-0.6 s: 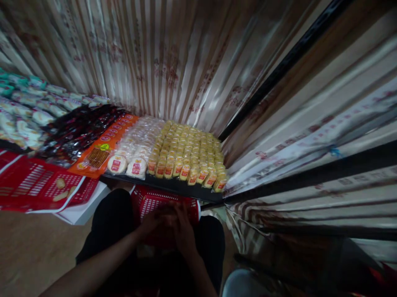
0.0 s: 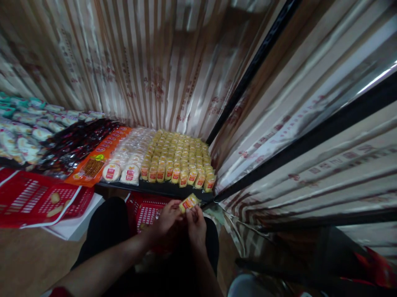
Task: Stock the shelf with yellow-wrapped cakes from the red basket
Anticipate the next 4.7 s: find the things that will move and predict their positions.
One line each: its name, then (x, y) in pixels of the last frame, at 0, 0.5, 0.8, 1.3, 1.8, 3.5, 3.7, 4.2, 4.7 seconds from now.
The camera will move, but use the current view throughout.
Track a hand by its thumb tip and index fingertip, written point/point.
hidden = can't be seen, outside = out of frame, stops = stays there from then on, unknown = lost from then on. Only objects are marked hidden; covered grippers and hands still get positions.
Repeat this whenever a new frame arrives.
yellow-wrapped cake: (189, 203) (193, 187) (192, 184) stops
yellow-wrapped cake: hidden hidden hidden hidden hidden hidden hidden (169, 213) (175, 204)
left hand: (184, 208)/(182, 203) (185, 199)/(190, 191) (182, 197)/(188, 188) (179, 194)/(183, 182) (179, 193)/(186, 180) (158, 218)/(157, 218) (157, 217)/(157, 216) (161, 213)/(162, 210) (172, 212)/(170, 207)
right hand: (189, 210)/(191, 203) (196, 191)/(197, 185) (195, 190)/(198, 183) (196, 191)/(195, 184) (197, 190)/(194, 182) (161, 227)/(158, 221) (164, 223)/(161, 214) (173, 217)/(177, 204) (176, 208)/(180, 199)

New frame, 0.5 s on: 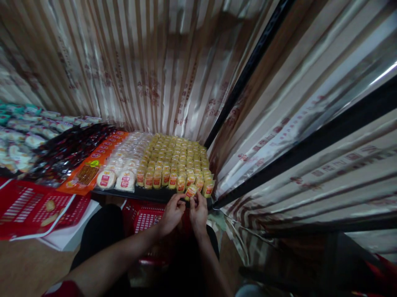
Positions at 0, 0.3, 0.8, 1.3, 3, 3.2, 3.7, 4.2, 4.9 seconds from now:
yellow-wrapped cake: hidden hidden hidden hidden hidden hidden (165, 220) (173, 211) (169, 191)
left hand: (182, 205)/(187, 198) (179, 203)/(185, 194) (175, 201)/(180, 188) (176, 199)/(182, 185) (155, 226)/(155, 225) (154, 225)/(154, 224) (157, 222)/(158, 218) (169, 220)/(167, 214) (163, 200)/(164, 190)
right hand: (193, 197)/(195, 190) (193, 195)/(195, 189) (193, 197)/(192, 189) (195, 196)/(191, 188) (159, 236)/(156, 229) (162, 232)/(158, 222) (170, 226)/(174, 211) (173, 216)/(177, 206) (172, 194)/(173, 190)

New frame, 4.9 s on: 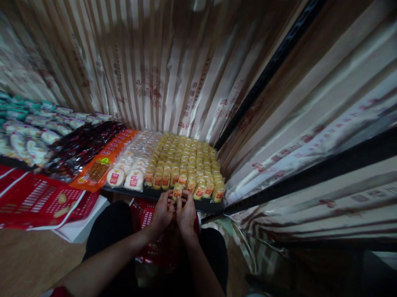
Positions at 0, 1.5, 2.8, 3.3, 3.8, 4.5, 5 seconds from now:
yellow-wrapped cake: (177, 192) (182, 187) stops
left hand: (171, 202)/(173, 192) (176, 200)/(180, 186) unknown

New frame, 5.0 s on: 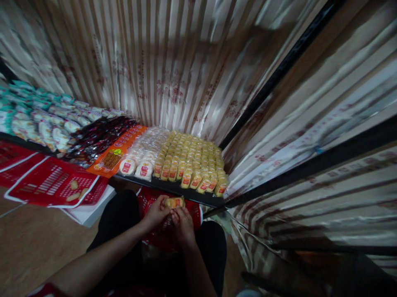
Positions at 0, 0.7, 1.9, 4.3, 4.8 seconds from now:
yellow-wrapped cake: (175, 202) (175, 178) (182, 178) stops
left hand: (168, 209)/(170, 199) (171, 179)/(174, 173) (180, 178)/(182, 170) (159, 214)/(161, 211) (157, 210)/(163, 204)
right hand: (177, 206)/(176, 205) (186, 189)/(182, 178) (188, 194)/(185, 180) unknown

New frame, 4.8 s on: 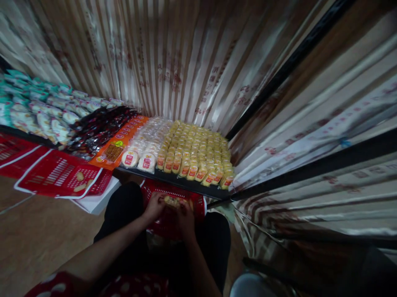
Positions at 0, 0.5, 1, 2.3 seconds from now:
yellow-wrapped cake: (172, 201) (181, 200) (193, 194) (213, 184)
left hand: (161, 202)/(167, 196) (174, 200)/(178, 193) (194, 192)/(194, 188) (223, 184)/(226, 182)
right hand: (179, 206)/(178, 202) (192, 202)/(186, 205) (203, 202)/(203, 197) (215, 197)/(217, 186)

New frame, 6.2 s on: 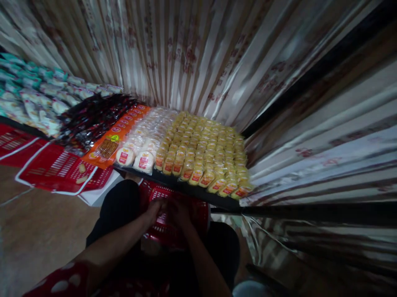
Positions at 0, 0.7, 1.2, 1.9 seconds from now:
yellow-wrapped cake: hidden (167, 207) (161, 205) (173, 174)
right hand: (172, 207)/(168, 201) (175, 211)/(177, 199) (161, 214)/(162, 207) (174, 195)/(174, 182)

